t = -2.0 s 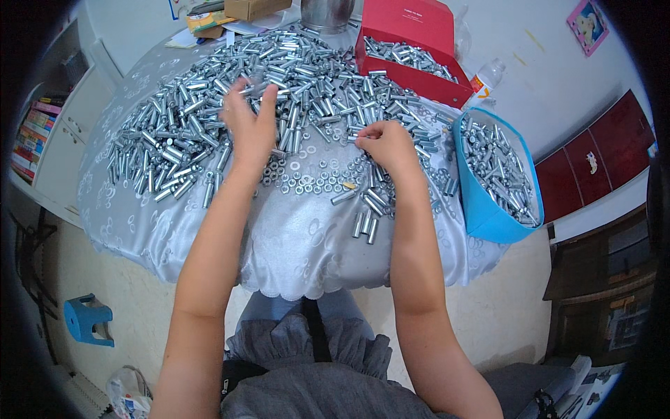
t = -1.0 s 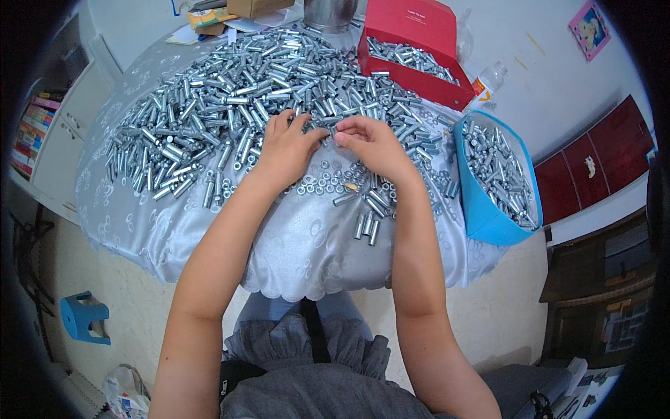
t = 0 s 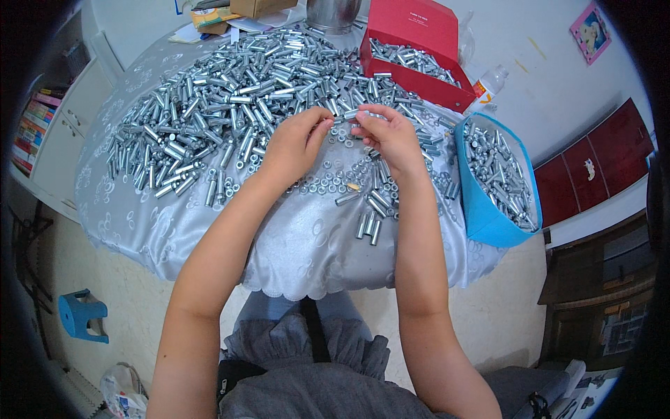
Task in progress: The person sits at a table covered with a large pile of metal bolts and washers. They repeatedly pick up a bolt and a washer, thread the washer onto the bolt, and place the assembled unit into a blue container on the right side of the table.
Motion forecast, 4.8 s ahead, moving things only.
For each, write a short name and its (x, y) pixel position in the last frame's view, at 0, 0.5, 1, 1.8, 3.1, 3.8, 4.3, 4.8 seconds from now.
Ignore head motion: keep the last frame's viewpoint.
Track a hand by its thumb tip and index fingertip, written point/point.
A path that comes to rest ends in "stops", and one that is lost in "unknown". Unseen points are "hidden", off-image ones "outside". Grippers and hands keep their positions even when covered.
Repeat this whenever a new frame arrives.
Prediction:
silver metal sleeve: (353, 115) (339, 122) (326, 126) (309, 125) (302, 129) (302, 127) hidden hidden
silver threaded bolt: (334, 119) (325, 121) (318, 127) (314, 124) (309, 128) (319, 126) (317, 131) (325, 123)
flat metal washer: hidden hidden hidden hidden (337, 165) (329, 125) (322, 129) hidden
left hand: (328, 125)/(329, 122) (325, 120)/(325, 117) (335, 127)/(334, 120) (330, 125)/(327, 127) (325, 127)/(318, 132) (324, 120)/(321, 131) (321, 114)/(319, 132) (320, 115)/(326, 130)
right hand: (359, 116)/(359, 111) (346, 126)/(346, 119) (325, 136)/(323, 127) (341, 118)/(330, 119) (341, 168)/(345, 161) (335, 127)/(333, 123) (327, 128)/(327, 123) (344, 128)/(340, 121)

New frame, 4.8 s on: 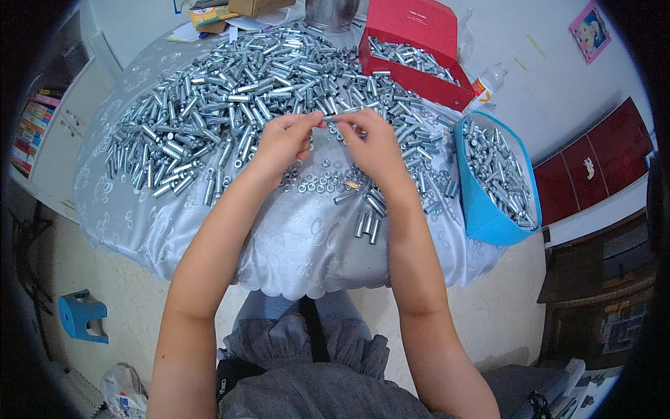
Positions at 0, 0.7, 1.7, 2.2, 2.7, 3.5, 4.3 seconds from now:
silver threaded bolt: (322, 122) hidden hidden (319, 128) (316, 128) (312, 128) (307, 127)
small spring washer: hidden (332, 146) (322, 125) (321, 127) hidden hidden hidden
silver hex nut: hidden hidden (326, 163) (326, 163) (321, 161) (320, 123) (316, 127)
left hand: (318, 114)/(324, 129) (317, 116)/(323, 127) (318, 117)/(312, 130) (316, 117)/(314, 129) (313, 119)/(317, 131) (311, 118)/(307, 131) (303, 104)/(302, 125)
right hand: (342, 127)/(338, 119) (338, 150)/(337, 145) (328, 125)/(327, 121) (322, 131)/(323, 128) (320, 165)/(339, 160) (323, 128)/(323, 119) (323, 140)/(328, 119)

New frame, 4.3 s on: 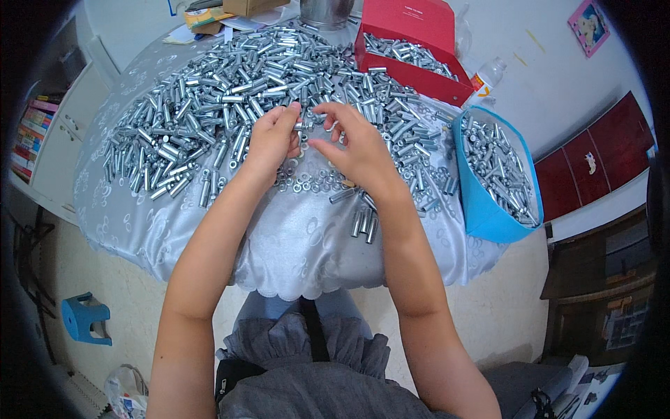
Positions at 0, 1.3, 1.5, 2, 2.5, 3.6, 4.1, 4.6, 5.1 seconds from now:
silver metal sleeve: (340, 196) (340, 196) (340, 196) (340, 196) (340, 196) (340, 196) (339, 180) (332, 150) (313, 140)
silver threaded bolt: hidden hidden hidden hidden hidden hidden hidden (357, 129) (356, 109)
left hand: (297, 103)/(296, 124) (300, 104)/(299, 125) (301, 105)/(300, 125) (302, 106)/(302, 125) (303, 102)/(305, 125) (340, 200)/(327, 178) (332, 189)/(322, 182) (330, 160)/(322, 151) (326, 151)/(318, 138)
right hand: (318, 138)/(322, 117) (314, 141)/(317, 122) (315, 139)/(319, 121) (314, 146)/(323, 137) (306, 139)/(315, 141) (402, 93)/(389, 102) (372, 114)/(373, 118) (352, 136)/(356, 126) (348, 116)/(351, 111)

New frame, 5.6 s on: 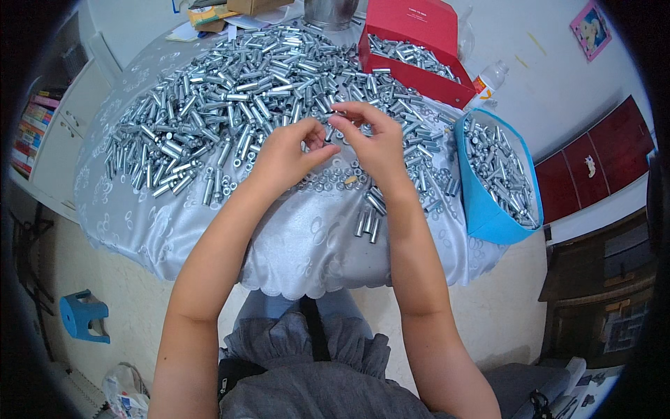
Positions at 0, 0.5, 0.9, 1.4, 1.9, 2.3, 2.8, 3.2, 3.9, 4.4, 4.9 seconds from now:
silver metal sleeve: (317, 138) (312, 117) (301, 128) (304, 129) (304, 128) (305, 128) (306, 127) (311, 125) hidden hidden hidden
silver threaded bolt: (337, 114) (329, 116) (311, 132) (313, 132) (311, 130) (313, 130) (313, 128) (318, 125) (314, 114) stops
flat metal washer: hidden hidden hidden (347, 141) (317, 133) (319, 130) (319, 128) (323, 124) hidden hidden hidden
left hand: (335, 152)/(319, 141) (327, 126)/(316, 119) (298, 103)/(301, 123) (299, 107)/(305, 126) (297, 105)/(300, 124) (299, 105)/(303, 122) (304, 103)/(305, 123) (309, 105)/(309, 122) (306, 106)/(314, 117) stops
right hand: (335, 123)/(336, 108) (346, 114)/(344, 105) (350, 146)/(350, 132) (349, 143)/(354, 135) (318, 137)/(320, 133) (324, 131)/(328, 126) (324, 130)/(331, 131) (328, 127)/(328, 122) (340, 129)/(335, 119) (337, 139)/(330, 131) (339, 144)/(335, 136)

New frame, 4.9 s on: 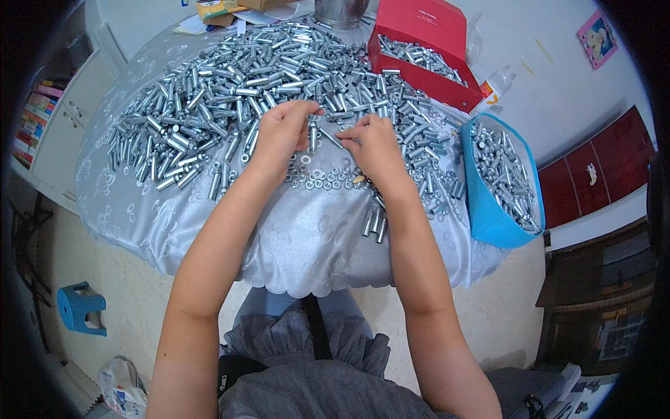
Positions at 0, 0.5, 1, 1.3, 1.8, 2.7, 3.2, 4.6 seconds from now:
small spring washer: (339, 137) (336, 119) (333, 122) (328, 119) hidden hidden hidden hidden
left hand: (313, 105)/(320, 114) (323, 113)/(328, 125) (324, 117)/(330, 129) (324, 114)/(322, 128) (325, 113)/(325, 127) (316, 109)/(320, 123) (314, 108)/(311, 123) (315, 108)/(313, 123)
right hand: (347, 142)/(343, 135) (340, 119)/(339, 113) (339, 122)/(337, 116) (333, 125)/(334, 121) (350, 126)/(352, 117) (330, 129)/(329, 117) (332, 128)/(328, 116) (329, 141)/(334, 128)

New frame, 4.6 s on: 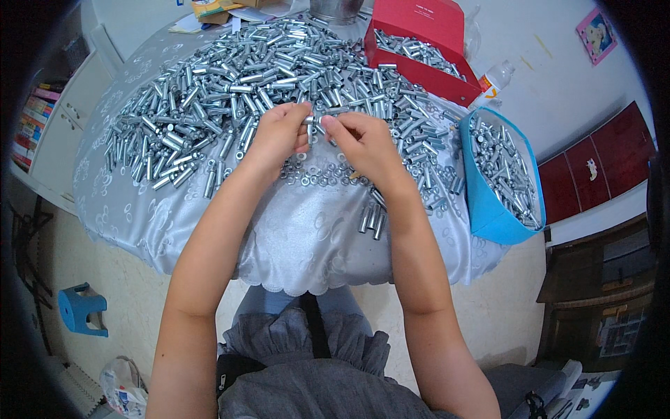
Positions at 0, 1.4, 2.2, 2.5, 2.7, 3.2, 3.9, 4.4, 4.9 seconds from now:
silver metal sleeve: (308, 120) (315, 122) (340, 198) hidden hidden hidden hidden hidden hidden
silver threaded bolt: (313, 120) (319, 123) (341, 196) hidden hidden hidden hidden hidden hidden
silver threaded bolt: (325, 135) (325, 135) (325, 135) (325, 135) (325, 135) (333, 141) (328, 146) (335, 132) (320, 122)
silver metal sleeve: hidden hidden hidden hidden hidden hidden hidden (385, 111) (359, 109)
left hand: (309, 104)/(307, 119) (316, 98)/(316, 117) (345, 227)/(345, 209) (294, 74)/(270, 61) (317, 105)/(298, 78) (323, 149)/(333, 134) (319, 144)/(326, 138) (325, 135)/(333, 127) (330, 122)/(328, 118)
right hand: (324, 137)/(329, 123) (326, 123)/(329, 139) (381, 90)/(375, 111) (385, 89)/(379, 109) (386, 90)/(380, 109) (390, 93)/(385, 107) (374, 123)/(383, 102) (382, 115)/(385, 105) (371, 99)/(365, 98)

